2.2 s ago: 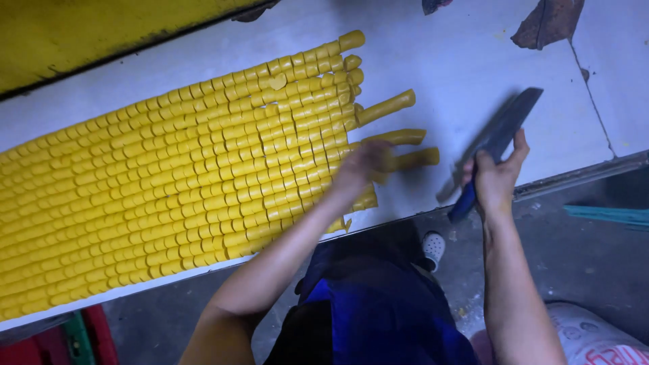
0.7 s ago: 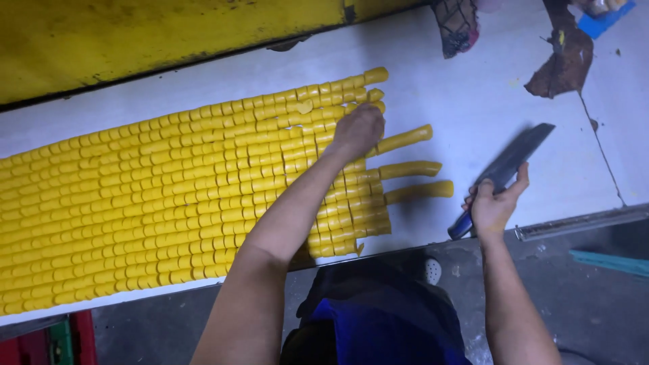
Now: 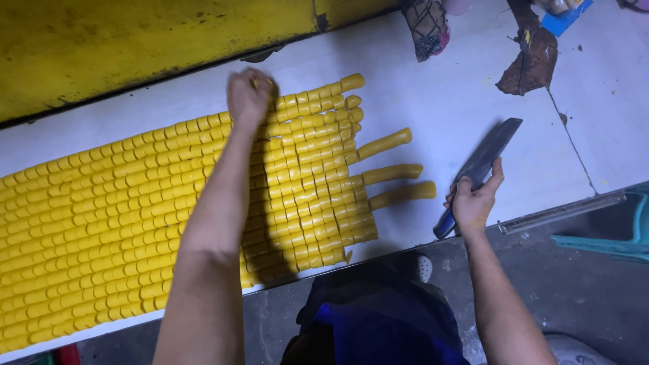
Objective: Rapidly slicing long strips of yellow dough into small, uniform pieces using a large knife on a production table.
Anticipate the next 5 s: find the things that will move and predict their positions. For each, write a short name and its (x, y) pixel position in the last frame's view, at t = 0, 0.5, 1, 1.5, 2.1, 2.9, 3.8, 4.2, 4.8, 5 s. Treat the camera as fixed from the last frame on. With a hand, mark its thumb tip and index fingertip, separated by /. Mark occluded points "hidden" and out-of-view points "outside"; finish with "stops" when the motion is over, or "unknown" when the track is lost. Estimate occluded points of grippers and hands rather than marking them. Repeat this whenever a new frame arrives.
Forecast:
small rounded yellow dough tip: (353, 101) (353, 101) (353, 101) (353, 101) (353, 101) (353, 101) (353, 101) (353, 101) (361, 126) (360, 131)
flat yellow dough scrap: (253, 86) (244, 98) stops
left hand: (264, 83)/(268, 83) (352, 108)/(354, 111) (360, 109)/(366, 108) (365, 120)/(366, 110) (370, 130)/(366, 130) (360, 139)/(362, 132) (359, 139)/(363, 137) (348, 98)/(348, 97) (358, 130)/(356, 126) (358, 134)/(355, 128)

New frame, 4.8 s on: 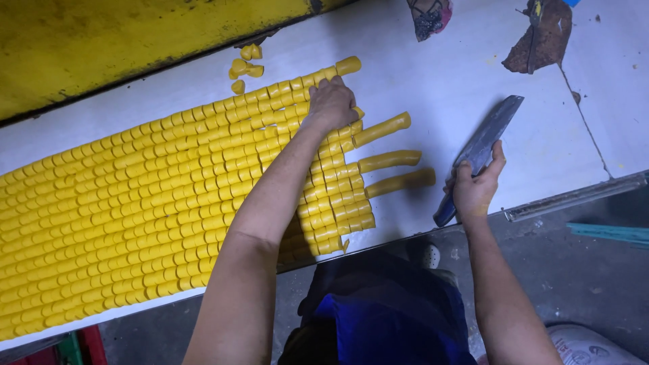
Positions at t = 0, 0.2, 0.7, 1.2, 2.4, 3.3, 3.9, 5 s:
large knife with blue handle: (479, 157) (478, 160) (471, 160) (474, 159) (473, 159) (355, 151) (344, 151) (349, 160)
short yellow dough end piece: (348, 65) (348, 65) (353, 65) (358, 96) (359, 104) (351, 106) stops
left hand: (354, 116)/(351, 112) (354, 120)/(351, 114) (348, 73)/(346, 54) (354, 104)/(353, 94) (350, 105)/(352, 100) (334, 130)/(333, 117) (348, 134)/(343, 109) (358, 149)/(356, 131)
right hand: (466, 164)/(494, 146) (465, 165)/(494, 147) (464, 165)/(493, 146) (465, 165)/(493, 147) (462, 164)/(480, 153) (368, 165)/(372, 125) (358, 166)/(356, 127) (366, 169)/(365, 141)

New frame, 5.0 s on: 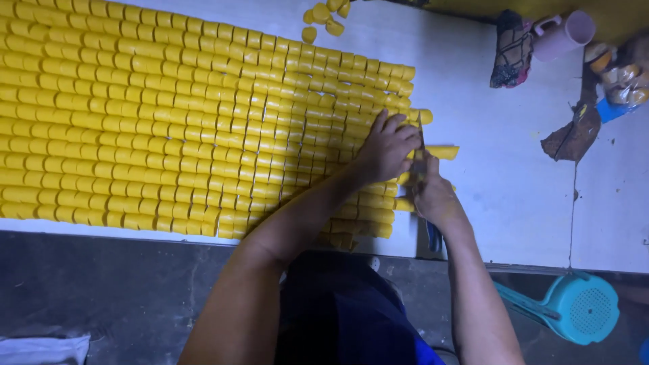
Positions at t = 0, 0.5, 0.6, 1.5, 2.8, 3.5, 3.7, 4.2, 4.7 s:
large knife with blue handle: (422, 172) (425, 206) (423, 204) (412, 211) (499, 199) stops
short yellow dough end piece: (422, 117) (422, 117) (422, 117) (422, 117) (422, 117) (422, 117) (422, 114) (421, 135) (422, 137)
left hand: (409, 159)/(416, 141) (409, 159)/(413, 147) (410, 169)/(413, 157) (403, 205)/(405, 198) (391, 172)/(393, 162) (353, 182)/(355, 175) (352, 186)/(355, 177) (386, 191)/(387, 187) (391, 186)/(393, 180)
right hand: (420, 184)/(426, 157) (424, 217)/(424, 191) (422, 216)/(422, 195) (402, 239)/(414, 204) (418, 143)/(421, 125) (419, 42)/(423, 36) (423, 123)/(421, 101) (421, 141)/(418, 129) (434, 149)/(435, 136)

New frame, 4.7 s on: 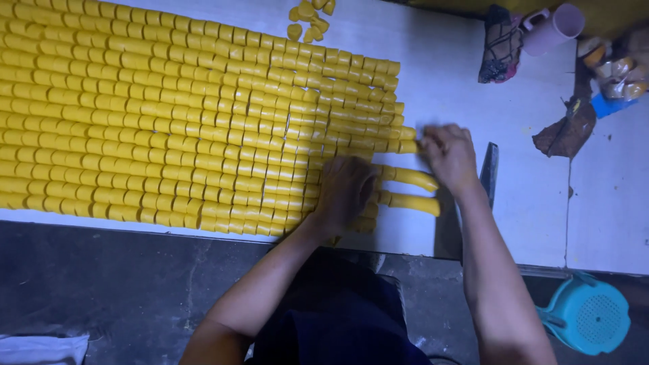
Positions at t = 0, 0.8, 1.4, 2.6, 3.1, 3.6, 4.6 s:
large knife with blue handle: (488, 193) (488, 193) (488, 193) (488, 193) (485, 199) (436, 186) (417, 180)
straight yellow dough strip: (416, 147) (429, 147) stops
curved yellow dough strip: (411, 177) (415, 161) (422, 162) (434, 163) stops
yellow dough strip with flared end: (412, 202) (412, 202) (412, 202) (428, 175) (441, 179) stops
left hand: (374, 179)/(375, 173) (397, 171)/(402, 157) (405, 164)/(409, 148) (403, 180)/(406, 164) (398, 175)/(404, 158) (401, 175)/(402, 154) (410, 150)/(413, 130)
right hand: (419, 143)/(420, 131) (413, 175)/(423, 155) (426, 192)/(437, 166) (429, 185)/(438, 171) (467, 225)/(493, 208) (431, 203)/(439, 192) (412, 195)/(422, 159)

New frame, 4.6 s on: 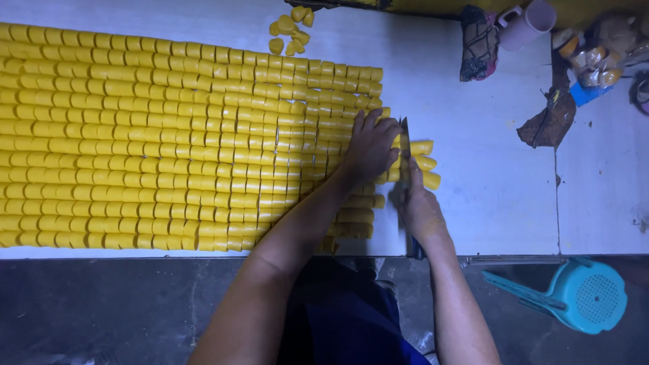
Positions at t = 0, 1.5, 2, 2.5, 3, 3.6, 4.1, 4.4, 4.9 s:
large knife with blue handle: (408, 180) (423, 198) (418, 197) (415, 219) (467, 210) (439, 201) (433, 198) (431, 197) (424, 230)
straight yellow dough strip: (416, 147) (416, 147) (416, 147) (416, 147) (431, 147) stops
curved yellow dough strip: (420, 162) (420, 162) (420, 162) (420, 162) (433, 164) (428, 165) stops
yellow dough strip with flared end: (425, 178) (425, 178) (425, 178) (425, 178) (440, 181) (442, 180) (454, 184) stops
left hand: (398, 150)/(400, 130) (396, 179)/(396, 159) (409, 181)/(410, 147) (406, 178)/(409, 148) (430, 200)/(429, 136) (417, 186)/(423, 142) (415, 182)/(420, 146) (421, 185)/(423, 144) (418, 180)/(422, 148)
right hand: (404, 196)/(411, 160) (421, 215)/(430, 177) (417, 214)/(425, 177) (412, 233)/(418, 197) (459, 226)/(480, 188) (438, 217)/(449, 177) (431, 213)/(440, 175) (431, 213)/(438, 175) (424, 241)/(432, 203)

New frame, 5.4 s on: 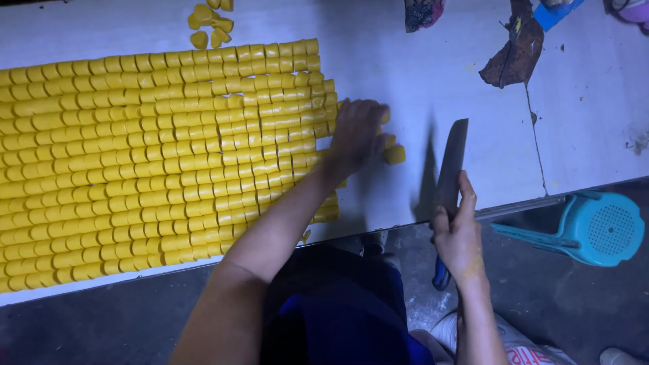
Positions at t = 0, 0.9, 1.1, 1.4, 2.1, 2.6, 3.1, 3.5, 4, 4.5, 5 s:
large knife with blue handle: (447, 199) (433, 206) (438, 202) (444, 203) (429, 199) (425, 197) (411, 181) (406, 179) (410, 190) (449, 156) (426, 145)
straight yellow dough strip: (384, 117) (384, 117) (384, 117) (384, 117) (384, 117) (387, 114) (363, 50) stops
yellow dough strip with flared end: (394, 154) (394, 154) (405, 152) (399, 130) (394, 131) (394, 132) (391, 132) (391, 130) (393, 130) hidden hidden
left hand: (385, 142)/(385, 114) (336, 81)/(338, 53) (394, 155)/(403, 135) (394, 144)/(391, 126) (387, 139)/(385, 124) (388, 122)/(382, 110) (386, 132)/(388, 116) (389, 138)/(389, 125) (390, 138)/(389, 122) (395, 132)/(397, 114) (303, 153)/(307, 143)
right hand: (441, 215)/(460, 176) (427, 214)/(446, 180) (432, 213)/(454, 179) (435, 218)/(457, 186) (421, 210)/(438, 174) (418, 209)/(434, 172) (409, 194)/(415, 158) (406, 193)/(411, 158) (405, 198)/(407, 161) (439, 166)/(459, 146) (336, 89)/(333, 67)

